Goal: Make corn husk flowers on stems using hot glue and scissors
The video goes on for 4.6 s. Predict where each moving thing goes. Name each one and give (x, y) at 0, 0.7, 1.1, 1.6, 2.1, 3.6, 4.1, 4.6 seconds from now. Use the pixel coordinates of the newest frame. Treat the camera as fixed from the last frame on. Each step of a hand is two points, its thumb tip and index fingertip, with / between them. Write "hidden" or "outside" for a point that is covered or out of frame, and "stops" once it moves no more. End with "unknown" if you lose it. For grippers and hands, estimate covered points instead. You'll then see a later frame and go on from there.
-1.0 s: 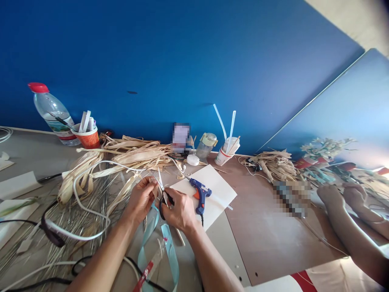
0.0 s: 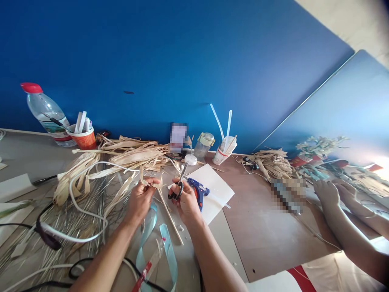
small corn husk piece: (153, 181) (170, 179) (167, 181) (167, 181) (165, 180) (165, 181) (163, 179) (166, 181)
left hand: (159, 184)/(158, 182) (163, 183)/(167, 186) (167, 186)/(166, 192) (168, 188)/(165, 192) (167, 186)/(162, 191) (165, 190)/(162, 196) (166, 187)/(163, 192) (168, 190)/(164, 194)
right hand: (172, 185)/(173, 181) (172, 188)/(178, 178) (171, 189)/(175, 178) (171, 189)/(174, 179) (169, 191)/(174, 178) (174, 191)/(177, 181) (173, 188)/(177, 178) (178, 187)/(181, 177)

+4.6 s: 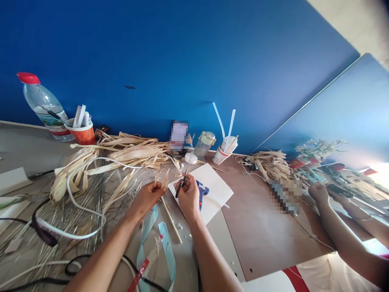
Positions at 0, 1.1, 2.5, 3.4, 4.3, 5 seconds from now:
small corn husk piece: (166, 178) (174, 182) (168, 181) (165, 176) (174, 181) (174, 182)
left hand: (168, 188)/(164, 192) (172, 189)/(168, 194) (171, 192)/(164, 195) (166, 188)/(162, 190) (172, 196)/(165, 197) (174, 192)/(171, 194)
right hand: (178, 185)/(181, 175) (174, 185)/(178, 177) (168, 190)/(172, 179) (181, 184)/(183, 177) (174, 184)/(178, 175) (174, 184)/(179, 176)

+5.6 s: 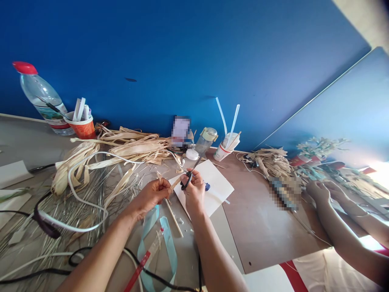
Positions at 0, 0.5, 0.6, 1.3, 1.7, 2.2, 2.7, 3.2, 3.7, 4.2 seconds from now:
black-handled scissors: (191, 173) (174, 181) (168, 185) (163, 187) (164, 187) (165, 186) (186, 175) (191, 174) (184, 174) (179, 174)
small corn husk piece: (175, 181) (164, 179) (162, 181) (160, 181) (161, 181) (163, 181) (172, 180) (171, 177) (166, 178) (169, 188)
left hand: (175, 190)/(169, 192) (165, 176)/(160, 178) (164, 176)/(159, 177) (164, 176)/(160, 179) (165, 177)/(160, 180) (165, 178)/(161, 181) (168, 182)/(165, 184) (163, 177)/(162, 177) (160, 172)/(156, 176) (169, 180)/(163, 187)
right hand: (183, 174)/(188, 170) (168, 185)/(168, 178) (162, 191)/(161, 182) (159, 194)/(157, 188) (159, 192)/(158, 186) (159, 191)/(158, 185) (179, 177)/(181, 170) (184, 174)/(188, 171) (174, 179)/(180, 173) (172, 185)/(174, 176)

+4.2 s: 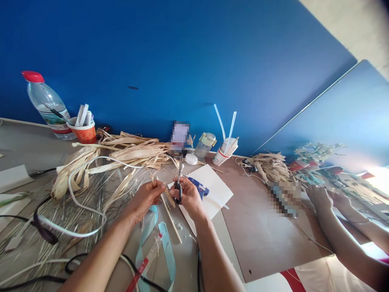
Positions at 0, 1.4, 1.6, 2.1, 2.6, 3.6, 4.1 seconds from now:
black-handled scissors: (179, 179) (187, 180) (186, 180) (185, 199) (186, 201) stops
small corn husk piece: (168, 193) (175, 183) (172, 183) (162, 179) (163, 181) stops
left hand: (169, 185)/(163, 191) (170, 184)/(167, 190) (166, 182)/(165, 187) (152, 177)/(154, 178) (152, 178)/(155, 180) stops
right hand: (172, 189)/(174, 181) (178, 182)/(184, 177) (177, 183)/(183, 177) (179, 201)/(174, 190) (181, 206)/(175, 195) (180, 210)/(176, 204) (181, 209)/(176, 204)

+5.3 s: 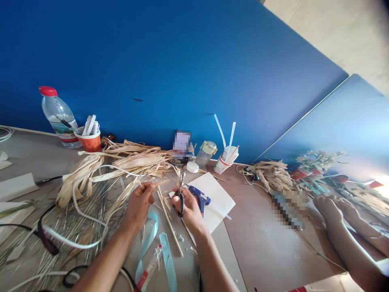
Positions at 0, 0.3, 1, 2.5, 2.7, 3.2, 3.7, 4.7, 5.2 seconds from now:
black-handled scissors: (181, 193) (193, 188) (169, 198) (186, 212) (190, 224) stops
small corn husk piece: (162, 183) (173, 190) (164, 195) stops
left hand: (157, 183)/(155, 187) (168, 190)/(166, 194) (164, 189)/(161, 191) (157, 189)/(156, 192) stops
right hand: (173, 197)/(174, 190) (183, 189)/(188, 181) (163, 201)/(164, 197) (182, 224)/(177, 217) (183, 233)/(179, 228) (182, 234)/(178, 229) (182, 232)/(178, 227) (184, 231)/(177, 227) (184, 231)/(180, 224)

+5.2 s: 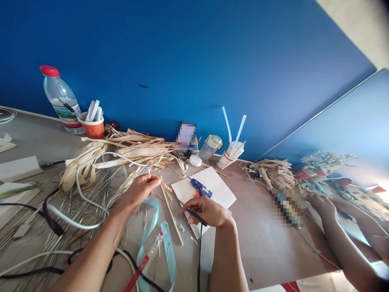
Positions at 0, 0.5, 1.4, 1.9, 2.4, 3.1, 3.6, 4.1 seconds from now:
black-handled scissors: (193, 213) (181, 186) (166, 197) (163, 201) stops
small corn husk piece: (165, 187) (169, 179) (171, 185) (175, 187) (172, 186) (172, 187) (171, 186) (174, 189)
left hand: (162, 181)/(159, 184) (163, 176)/(159, 178) (168, 180)/(166, 180) (170, 181)/(167, 182) (171, 180)/(169, 183) (170, 182)/(169, 186) (168, 181)/(168, 184) (173, 187)/(172, 189)
right hand: (185, 221)/(181, 215) (179, 195)/(184, 180) (167, 212)/(162, 194) (181, 185)/(176, 193) (178, 189)/(176, 191) (178, 186)/(175, 189) (176, 189)/(172, 187) (177, 188)/(176, 194)

